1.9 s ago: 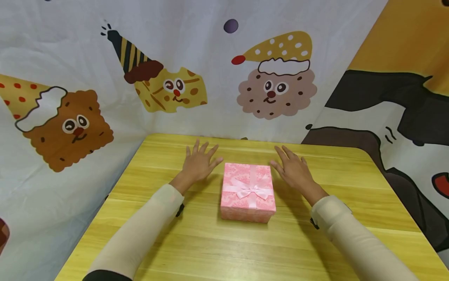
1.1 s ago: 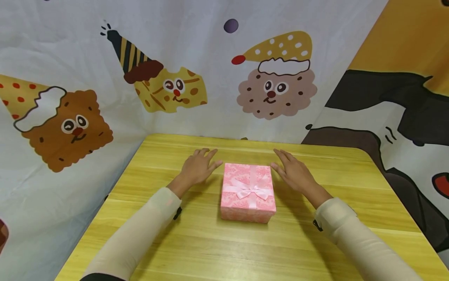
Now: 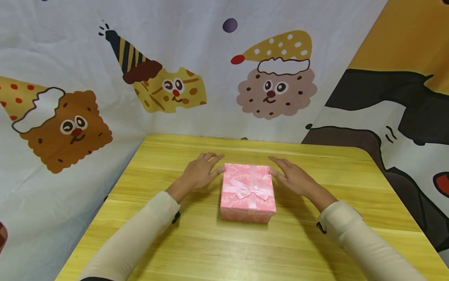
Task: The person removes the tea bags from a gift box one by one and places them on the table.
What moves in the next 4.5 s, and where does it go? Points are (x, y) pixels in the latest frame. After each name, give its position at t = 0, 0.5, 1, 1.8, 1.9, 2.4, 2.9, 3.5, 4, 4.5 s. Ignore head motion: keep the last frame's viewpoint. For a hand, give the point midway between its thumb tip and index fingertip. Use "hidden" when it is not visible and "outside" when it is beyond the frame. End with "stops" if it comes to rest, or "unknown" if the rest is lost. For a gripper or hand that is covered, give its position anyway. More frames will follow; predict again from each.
pink gift box lid with bow: (248, 188) (248, 188) (248, 188) (248, 188) (248, 188) (248, 189) (249, 189) (251, 185) (252, 177) (249, 173)
left hand: (226, 163) (227, 166) (228, 169) (228, 173) (228, 174) (231, 180) (231, 180) (232, 176) (233, 167) (230, 163)
right hand: (271, 164) (272, 167) (271, 171) (270, 175) (269, 176) (266, 181) (267, 181) (269, 178) (271, 170) (268, 166)

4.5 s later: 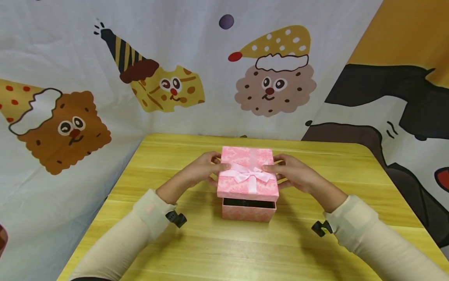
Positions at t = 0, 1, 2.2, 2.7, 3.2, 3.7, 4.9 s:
pink gift box lid with bow: (248, 172) (220, 170) (189, 168) (183, 172) (181, 177) (181, 180) (181, 186)
left hand: (229, 161) (202, 159) (172, 158) (166, 164) (165, 169) (166, 173) (167, 181)
right hand: (267, 164) (243, 162) (216, 165) (209, 168) (204, 173) (200, 173) (195, 176)

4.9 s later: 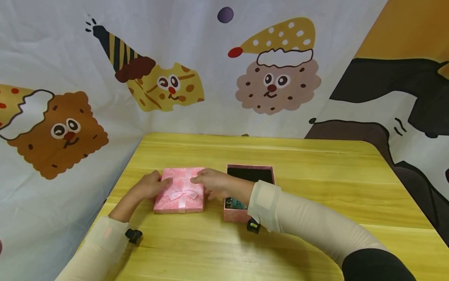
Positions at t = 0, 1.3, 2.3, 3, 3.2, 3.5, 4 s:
left hand: (167, 184) (176, 164) (199, 155) (219, 153) (223, 153) (229, 156) (235, 160)
right hand: (194, 178) (203, 170) (217, 166) (232, 165) (236, 164) (241, 164) (251, 165)

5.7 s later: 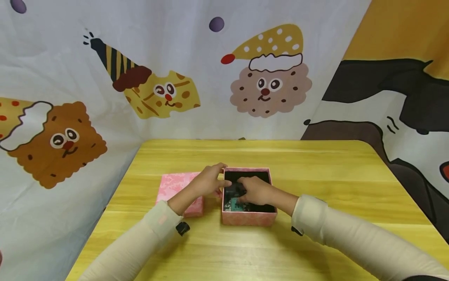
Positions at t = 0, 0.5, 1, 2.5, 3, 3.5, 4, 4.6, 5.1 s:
dark tea bag with teal label: (236, 203) (238, 200) (237, 201) (239, 195) (241, 192) (247, 186) (261, 178) (279, 171) (291, 170)
right hand: (238, 191) (239, 194) (234, 200) (234, 190) (237, 185) (245, 178) (260, 170) (277, 163) (291, 161)

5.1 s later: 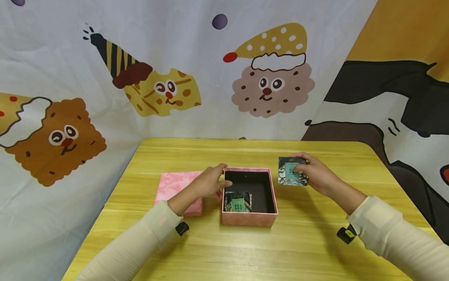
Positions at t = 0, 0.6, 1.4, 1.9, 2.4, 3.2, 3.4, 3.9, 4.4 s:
right hand: (292, 162) (298, 163) (295, 171) (296, 173) (298, 171) (296, 169) (294, 168) (290, 168) (284, 169)

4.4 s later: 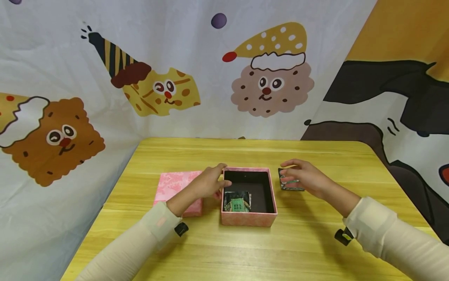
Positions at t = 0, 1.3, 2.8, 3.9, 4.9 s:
right hand: (284, 168) (263, 174) (239, 196) (236, 204) (234, 189)

